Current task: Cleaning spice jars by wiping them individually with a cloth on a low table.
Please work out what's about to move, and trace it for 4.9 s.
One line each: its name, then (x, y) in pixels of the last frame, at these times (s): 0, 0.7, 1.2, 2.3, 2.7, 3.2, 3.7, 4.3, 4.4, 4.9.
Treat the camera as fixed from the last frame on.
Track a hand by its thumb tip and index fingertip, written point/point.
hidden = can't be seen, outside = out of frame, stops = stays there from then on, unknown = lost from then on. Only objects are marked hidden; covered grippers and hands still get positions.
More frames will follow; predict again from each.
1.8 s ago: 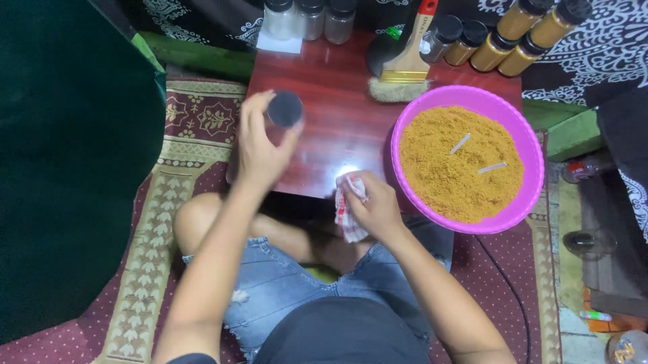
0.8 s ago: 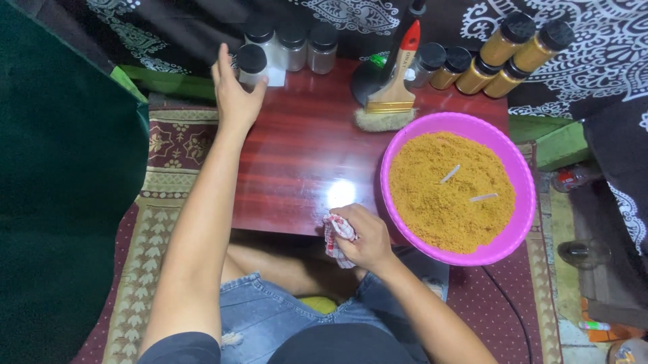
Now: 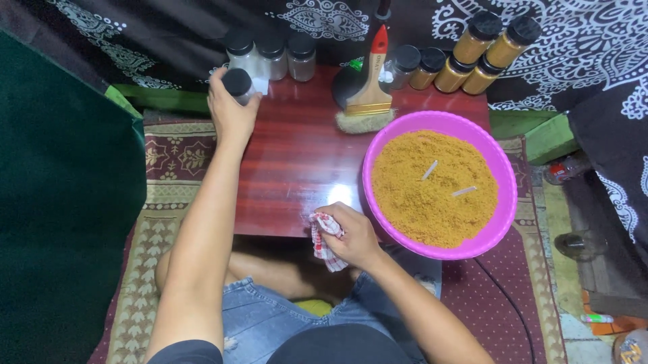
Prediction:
clear spice jar with black lid: (402, 66) (402, 66) (406, 62) (253, 210) (270, 222) (303, 229) (306, 233) (300, 222) (304, 225) (322, 237)
red and white checked cloth: (327, 241) (326, 224) (331, 171) (313, 170) (310, 185) (313, 222) (320, 226) (316, 215) (316, 220) (345, 212)
left hand: (258, 95)/(224, 68) (258, 106)/(245, 88) (270, 198)/(267, 199) (270, 220)/(240, 186) (286, 237)/(257, 206) (312, 246)/(291, 212) (318, 253)/(297, 218) (312, 239)/(291, 205) (312, 243)/(296, 207) (337, 262)/(316, 217)
right hand: (320, 229)/(315, 215) (323, 213)/(320, 190) (410, 76)/(417, 53) (291, 193)/(302, 166) (315, 197)/(303, 171) (310, 226)/(300, 200) (313, 235)/(310, 209) (325, 205)/(323, 190) (323, 225)/(314, 204) (351, 192)/(342, 186)

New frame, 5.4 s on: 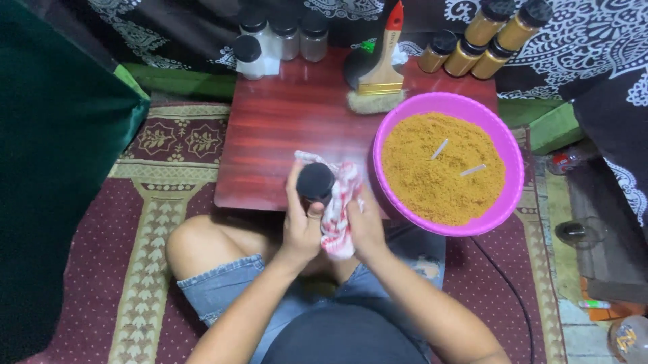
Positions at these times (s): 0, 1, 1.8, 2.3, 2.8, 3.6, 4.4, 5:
clear spice jar with black lid: (315, 189) (331, 228) (340, 223) (329, 223) (319, 219) (320, 213) (326, 207) (323, 206)
red and white checked cloth: (339, 205) (342, 238) (351, 213) (350, 227) (338, 228) (334, 219) (342, 215) (348, 225)
left hand: (319, 203)/(298, 162) (312, 227)/(339, 216) (342, 221)/(345, 195) (340, 237)/(341, 197) (313, 237)/(320, 187) (314, 221)/(323, 193) (312, 204)/(317, 193) (327, 219)/(310, 190)
right hand: (345, 199)/(342, 174) (335, 211)/(323, 198) (357, 194)/(345, 181) (339, 194)/(326, 184) (339, 229)/(339, 200) (328, 240)/(332, 205) (353, 216)/(346, 186) (357, 210)/(351, 193)

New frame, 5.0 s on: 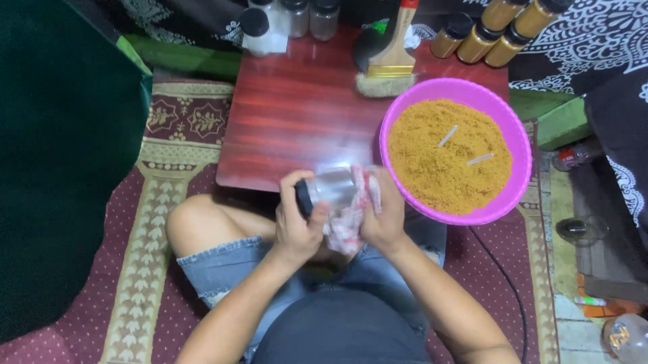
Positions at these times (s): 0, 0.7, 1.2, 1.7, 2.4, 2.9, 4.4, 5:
clear spice jar with black lid: (326, 191) (316, 187) (321, 188) (324, 181) (317, 207) (315, 196) (320, 173) (330, 177)
red and white checked cloth: (350, 211) (329, 205) (346, 205) (338, 193) (335, 218) (363, 173) (336, 197) (348, 179)
left hand: (330, 204)/(313, 175) (302, 170)/(318, 171) (325, 187)/(322, 170) (322, 185)/(314, 150) (331, 231)/(330, 193) (303, 199)/(312, 171) (291, 169)/(315, 157) (331, 186)/(332, 167)
right hand: (360, 196)/(354, 179) (342, 201)/(338, 171) (361, 182)/(345, 168) (344, 205)/(347, 163) (343, 192)/(335, 177) (366, 167)/(367, 153) (330, 218)/(337, 175) (323, 206)/(343, 159)

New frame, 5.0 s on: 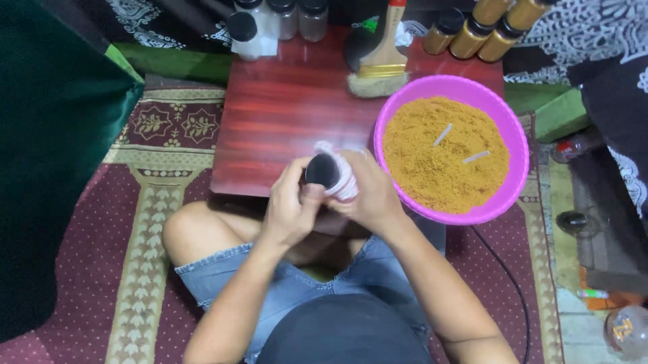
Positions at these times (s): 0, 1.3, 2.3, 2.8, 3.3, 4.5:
clear spice jar with black lid: (323, 175) (273, 30) (268, 33) stops
red and white checked cloth: (341, 176) (328, 181) (329, 180) (304, 156) (311, 156) (263, 101)
left hand: (323, 184)/(324, 165) (275, 40)/(273, 10) (296, 163)/(298, 154) (280, 144)/(280, 132) (300, 161)/(295, 148) (193, 152)/(204, 146)
right hand: (317, 204)/(336, 156) (328, 190)/(325, 161) (321, 161)/(335, 142) (412, 114)/(405, 103) (456, 59)/(451, 50) (246, 136)/(242, 109)

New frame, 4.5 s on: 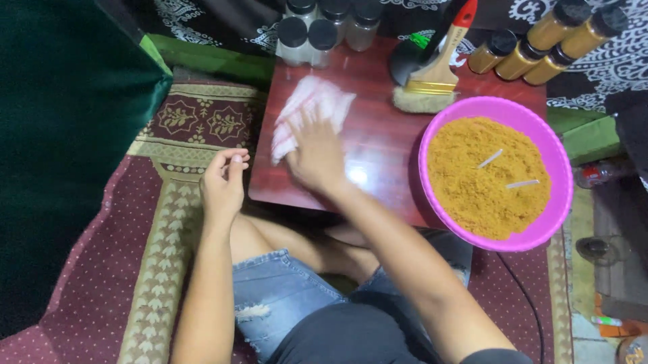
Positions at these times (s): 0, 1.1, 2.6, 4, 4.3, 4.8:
red and white checked cloth: (310, 113) (348, 215) (334, 206) (304, 102) (271, 88) (234, 108)
left hand: (235, 158)/(246, 153) (309, 212)/(321, 208) (322, 204)/(315, 192) (94, 69)/(96, 73) (35, 67)/(43, 58) outside
right hand: (290, 147)/(287, 119) (350, 252)/(332, 219) (375, 184)/(380, 182) (503, 13)/(507, 1) (470, 25)/(473, 4) (438, 34)/(440, 7)

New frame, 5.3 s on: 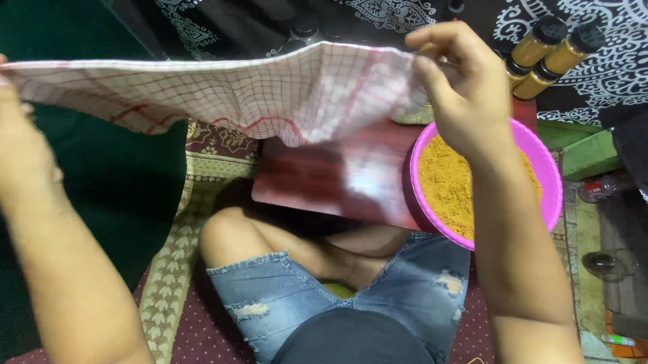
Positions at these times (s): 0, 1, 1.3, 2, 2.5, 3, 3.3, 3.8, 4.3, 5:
red and white checked cloth: (238, 93) (272, 152) (271, 156) (272, 161) (273, 161) (273, 162) (272, 161) (276, 163) (266, 158) (258, 148)
left hand: (3, 87)/(2, 63) (166, 116)/(171, 111) (165, 119)/(169, 116) (168, 126)/(172, 123) (167, 125)/(171, 123) (169, 126)/(174, 123) (167, 126)/(171, 122) (164, 123)/(169, 119) (115, 123)/(119, 115) (36, 153)/(36, 149)
right hand: (421, 68)/(413, 41) (346, 179)/(341, 173) (360, 172)/(358, 173) (367, 200)/(363, 201) (374, 208)/(370, 201) (309, 195)/(309, 192) (309, 198)/(313, 198) (321, 212)/(322, 213) (376, 123)/(371, 115) (503, 134)/(501, 141)

